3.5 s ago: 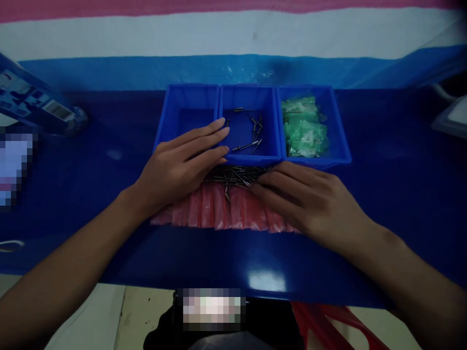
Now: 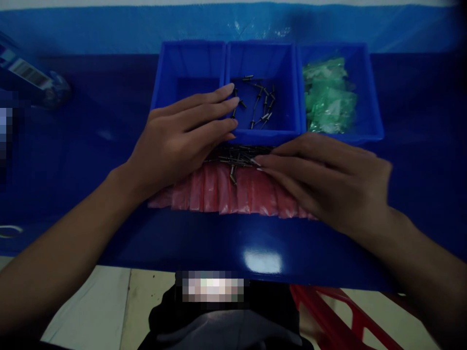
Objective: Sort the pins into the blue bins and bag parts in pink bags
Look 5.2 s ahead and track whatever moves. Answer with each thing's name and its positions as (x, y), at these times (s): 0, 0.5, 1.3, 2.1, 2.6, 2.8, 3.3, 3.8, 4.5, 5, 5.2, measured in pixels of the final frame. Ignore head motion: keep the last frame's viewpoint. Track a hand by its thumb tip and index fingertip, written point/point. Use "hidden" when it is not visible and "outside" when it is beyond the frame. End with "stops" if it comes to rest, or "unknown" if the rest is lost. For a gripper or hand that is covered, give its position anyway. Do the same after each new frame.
small dark metal pin: hidden hidden hidden hidden hidden hidden (260, 163) (275, 110) hidden hidden hidden

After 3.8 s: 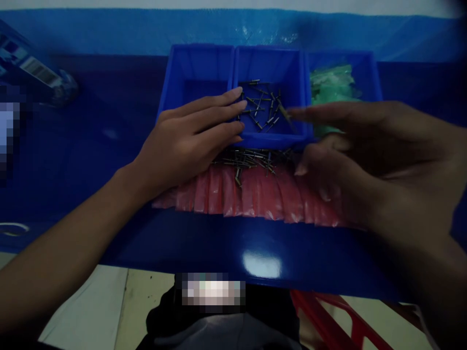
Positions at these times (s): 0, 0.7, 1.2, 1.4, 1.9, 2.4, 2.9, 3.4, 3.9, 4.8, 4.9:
right hand: (304, 149)/(311, 114) (266, 184)/(249, 167) (269, 183)/(249, 174) (271, 182)/(265, 181) (282, 171)/(263, 155) (269, 182)/(252, 173) (267, 182)/(260, 182) (282, 170)/(262, 146) (268, 182)/(257, 179) (266, 187)/(244, 169) (263, 189)/(243, 179)

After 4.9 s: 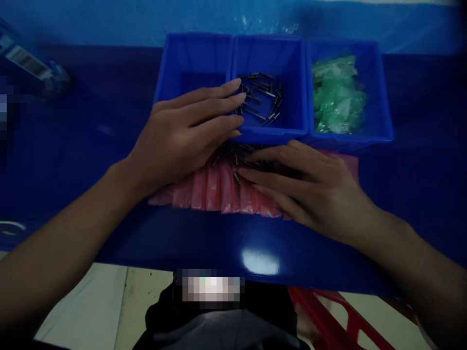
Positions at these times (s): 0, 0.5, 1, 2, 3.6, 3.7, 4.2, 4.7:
right hand: (262, 185)/(242, 175) (265, 183)/(251, 177) (272, 181)/(253, 174) unknown

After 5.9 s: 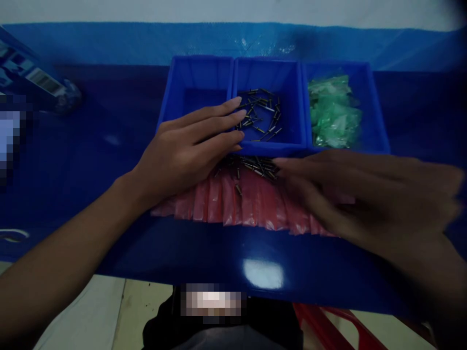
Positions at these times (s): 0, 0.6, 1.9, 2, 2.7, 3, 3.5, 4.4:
left hand: (232, 149)/(248, 140) (233, 149)/(251, 143) (234, 149)/(251, 137) (231, 146)/(251, 123) (226, 145)/(237, 138) (227, 146)/(240, 138) (225, 145)/(239, 137) (223, 146)/(237, 135)

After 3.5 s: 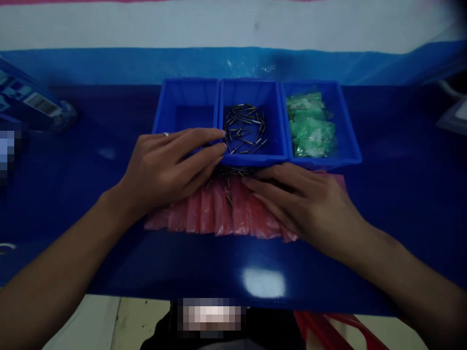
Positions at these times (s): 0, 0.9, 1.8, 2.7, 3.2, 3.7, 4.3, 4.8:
right hand: (265, 193)/(247, 183) (268, 190)/(252, 181) (288, 180)/(276, 180) unknown

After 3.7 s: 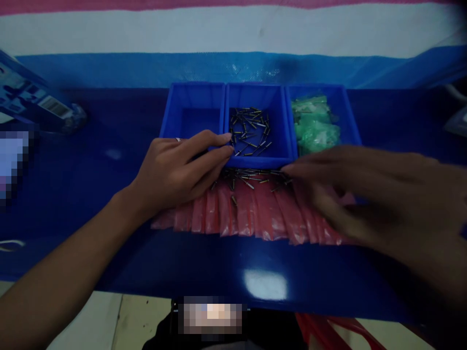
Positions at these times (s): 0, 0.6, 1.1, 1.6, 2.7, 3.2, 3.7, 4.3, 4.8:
right hand: (299, 183)/(282, 174) (279, 190)/(282, 190) (296, 171)/(291, 142) (270, 193)/(259, 187) unknown

